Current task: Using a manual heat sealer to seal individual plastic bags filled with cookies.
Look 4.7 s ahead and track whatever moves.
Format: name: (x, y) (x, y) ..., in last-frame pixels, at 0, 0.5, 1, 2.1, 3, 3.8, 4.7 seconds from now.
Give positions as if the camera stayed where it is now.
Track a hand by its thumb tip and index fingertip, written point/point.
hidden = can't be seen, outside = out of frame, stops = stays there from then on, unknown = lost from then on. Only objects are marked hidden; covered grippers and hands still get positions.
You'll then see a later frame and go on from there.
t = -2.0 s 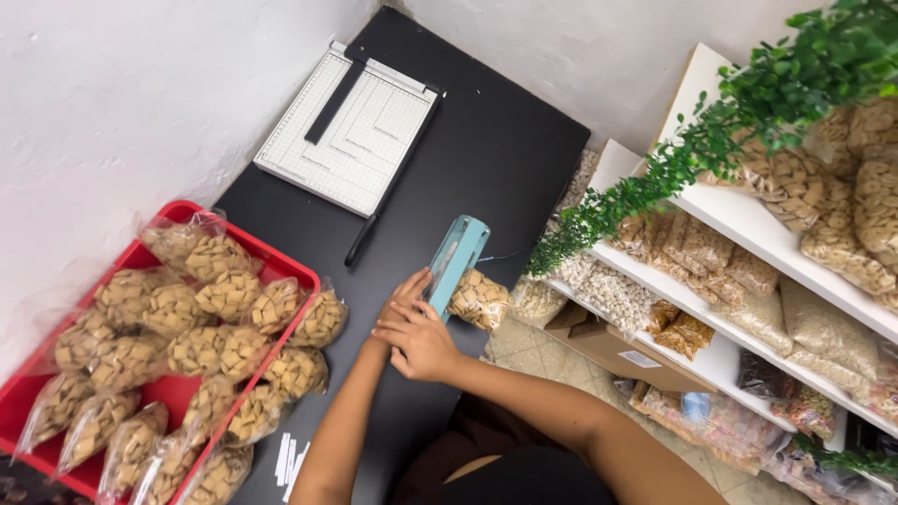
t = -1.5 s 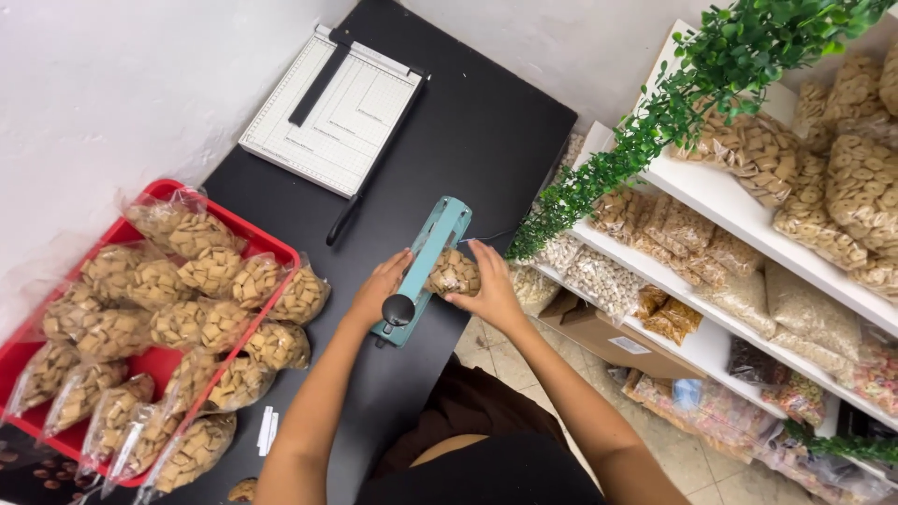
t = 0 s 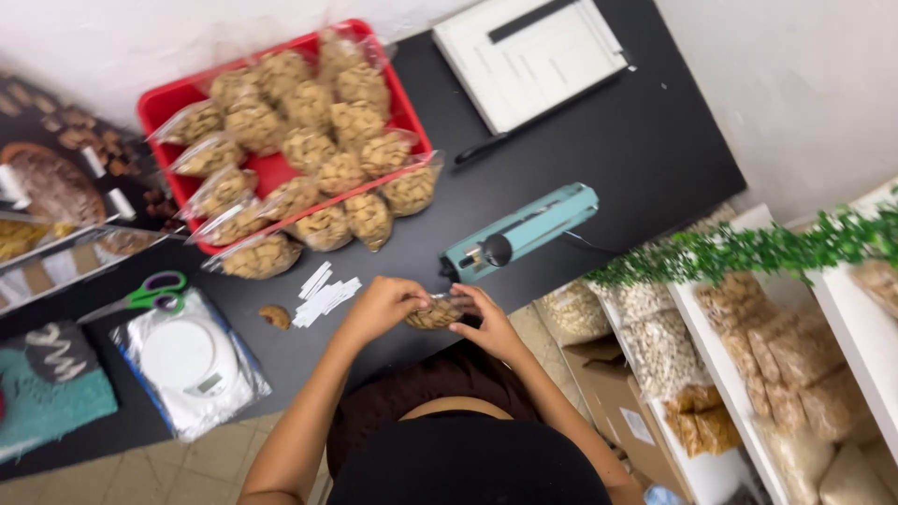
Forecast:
clear bag of cookies: (435, 311) (379, 273) (371, 259) (356, 265) stops
white paper label strip: hidden hidden hidden hidden hidden (336, 290) (347, 311)
left hand: (426, 301)/(430, 301) (369, 266)/(368, 265) (354, 256)/(350, 255) (327, 305)/(325, 291) (324, 300)/(325, 295) (335, 303)/(338, 302) (338, 314)/(339, 313)
right hand: (449, 328)/(453, 284) (393, 261)/(390, 263) (389, 243)/(385, 242) (374, 263)/(378, 256) (386, 278)/(386, 273) (394, 284)/(395, 280) (356, 311)/(350, 303)

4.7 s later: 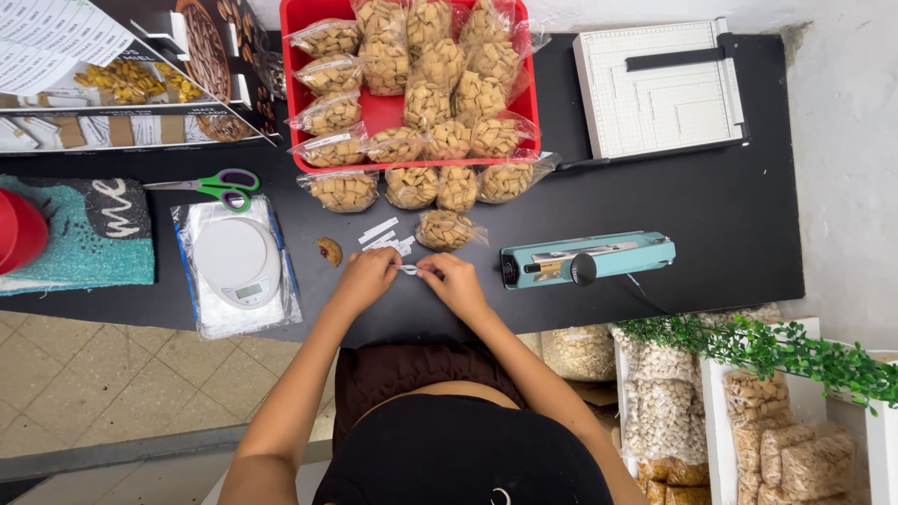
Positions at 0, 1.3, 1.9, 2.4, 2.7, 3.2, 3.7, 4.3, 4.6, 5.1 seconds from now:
white paper label strip: (408, 269) (464, 219) (458, 214) (458, 215) (453, 213) (452, 217) stops
left hand: (396, 268)/(397, 268) (437, 230)/(444, 213) (438, 226)/(448, 199) (440, 223)/(447, 206) (441, 225)/(448, 208) (437, 218)/(437, 213) (428, 208)/(426, 197) (434, 218)/(437, 209) stops
right hand: (419, 272)/(418, 263) (494, 232)/(485, 229) (486, 224)/(476, 226) (480, 220)/(474, 222) (462, 217)/(461, 220) (466, 241)/(471, 225) (495, 220)/(496, 216) (485, 228)/(482, 219) (485, 223)/(484, 223) (488, 228)/(480, 228)

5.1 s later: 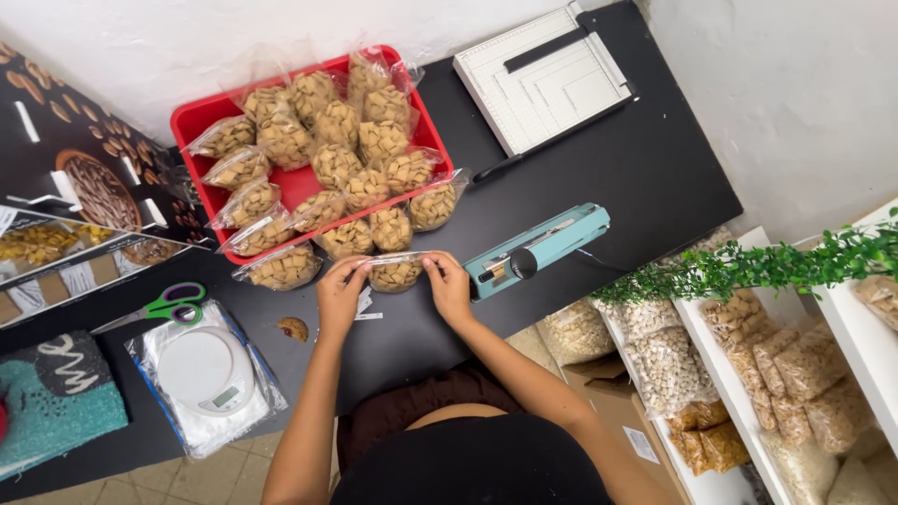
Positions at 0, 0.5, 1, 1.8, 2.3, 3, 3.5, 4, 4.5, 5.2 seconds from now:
clear bag of cookies: (394, 272) (439, 302) (535, 304) (559, 281) (557, 317) (557, 324) (551, 320) (545, 314) (545, 300) (553, 276)
teal heat sealer: (537, 250) (537, 250) (537, 250) (566, 250) (560, 245) stops
white paper label strip: (394, 258) (431, 284) (525, 275) (537, 254) (540, 294) (548, 294) (553, 291) (548, 290) (538, 279) (532, 254)
left hand: (369, 264)/(371, 262) (399, 285)/(403, 287) (503, 280)/(506, 284) (549, 250)/(552, 240) (511, 311)/(522, 295) (555, 303)/(558, 293) (552, 297)/(554, 299) (545, 295)/(545, 298) (511, 286)/(512, 290) (546, 248)/(552, 232)
right hand: (426, 257)/(419, 259) (471, 279)/(460, 280) (556, 263)/(547, 264) (569, 244)/(563, 247) (568, 284)/(559, 284) (568, 290)/(560, 289) (566, 293)/(561, 288) (564, 290)/(560, 286) (566, 273)/(561, 272) (565, 240)/(559, 238)

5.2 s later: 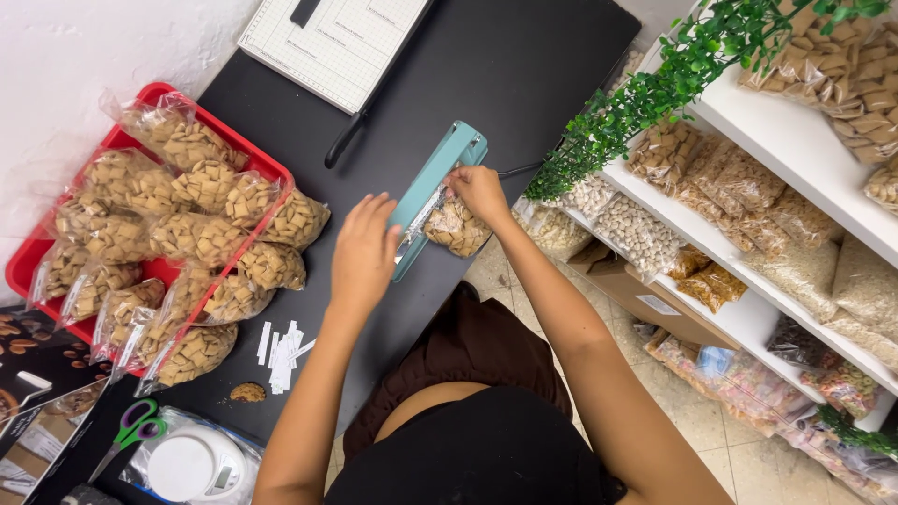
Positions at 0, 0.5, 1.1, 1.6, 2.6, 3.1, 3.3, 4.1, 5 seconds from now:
clear bag of cookies: (455, 224) (457, 221) (456, 217) (454, 217) (453, 216) (467, 220) (464, 220) (371, 339) (130, 276)
teal heat sealer: (431, 196) (432, 193) (433, 191) (437, 196) (443, 203) (450, 185) stops
left hand: (395, 225)/(393, 203) (396, 234)/(390, 213) (389, 237)/(384, 219) (390, 227)/(384, 223) (401, 234)/(386, 221) (405, 232)/(394, 225) (402, 220)/(392, 208) (372, 317)/(377, 315) (128, 287)/(138, 288)
right hand: (447, 183)/(442, 183) (450, 177)/(447, 187) (451, 176)/(448, 180) (453, 175)/(452, 176) (455, 178)/(457, 182) (465, 174)/(467, 174) (459, 175)/(463, 176) (376, 298)/(379, 302) (351, 313)/(349, 314)

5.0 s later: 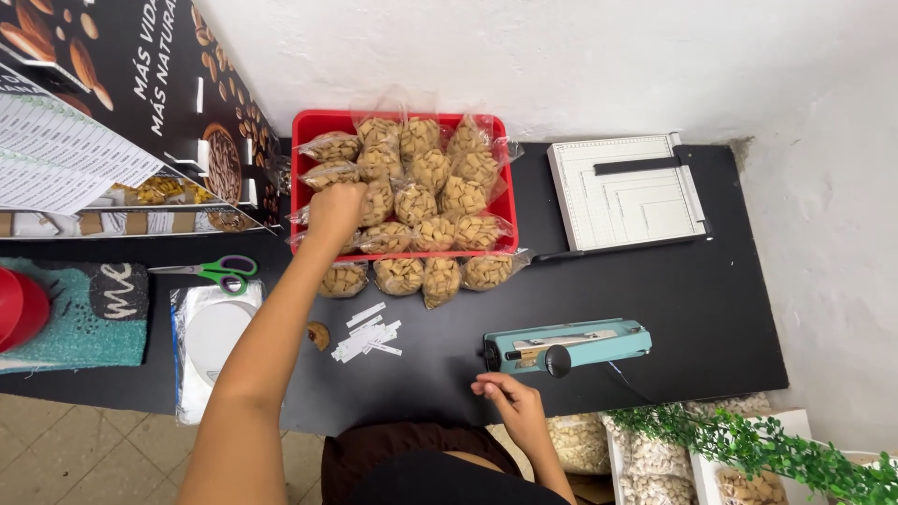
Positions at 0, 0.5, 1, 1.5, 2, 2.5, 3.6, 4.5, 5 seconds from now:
clear bag of cookies: (380, 164) (386, 161) (428, 157) (497, 345) (519, 339) (533, 342) (550, 369) (555, 377) (561, 390)
left hand: (353, 200)/(356, 207) (373, 175)/(368, 181) (431, 157)/(420, 158) (549, 315)/(515, 306) (530, 318)/(532, 311) (506, 305)/(512, 280) (538, 342)/(547, 346) (562, 369)/(541, 347) (536, 344)/(545, 358)
right hand: (487, 384)/(476, 379) (477, 378)/(467, 375) (493, 365)/(482, 355) (489, 377)/(525, 296) (508, 370)/(547, 302) (538, 365)/(572, 318) (623, 378)/(602, 368) (630, 381)/(612, 370) (639, 395)/(623, 387)

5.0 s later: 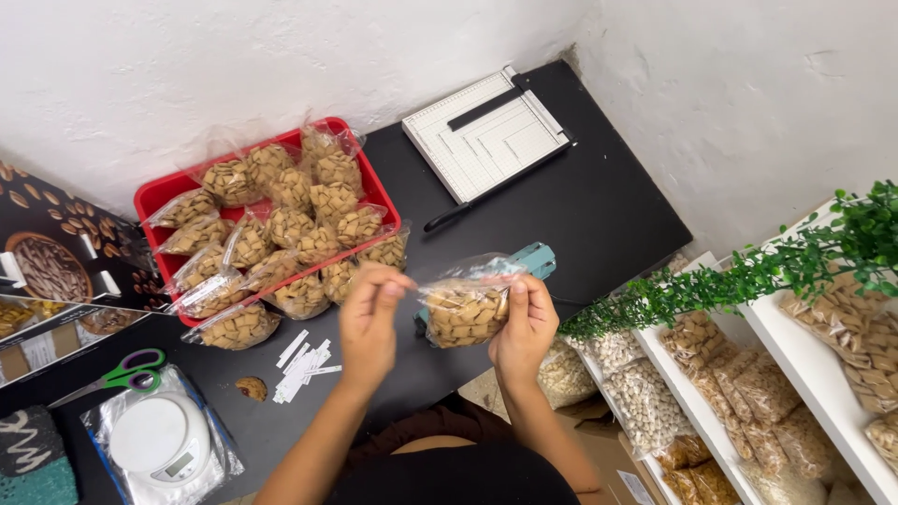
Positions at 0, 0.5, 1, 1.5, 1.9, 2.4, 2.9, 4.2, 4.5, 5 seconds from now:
clear bag of cookies: (464, 311) (464, 331) (461, 331) (462, 333) (462, 333) (466, 346) (431, 373) (511, 308) (515, 307) (535, 321)
left hand: (394, 274)/(410, 283) (481, 310)/(463, 300) (475, 282)/(481, 288) (475, 289)/(487, 265) (477, 284)/(488, 254) (442, 325)/(463, 314) (422, 354)/(445, 349) (481, 276)/(501, 261) (481, 273)/(502, 260) (474, 276)/(487, 276)
right hand: (524, 283)/(510, 283) (496, 296)/(486, 296) (484, 302)/(471, 301) (485, 302)/(474, 301) (486, 304)/(476, 302) (488, 302)/(475, 302) (448, 396)/(422, 348) (520, 303)/(519, 296) (524, 305)/(526, 295) (493, 274)/(495, 243)

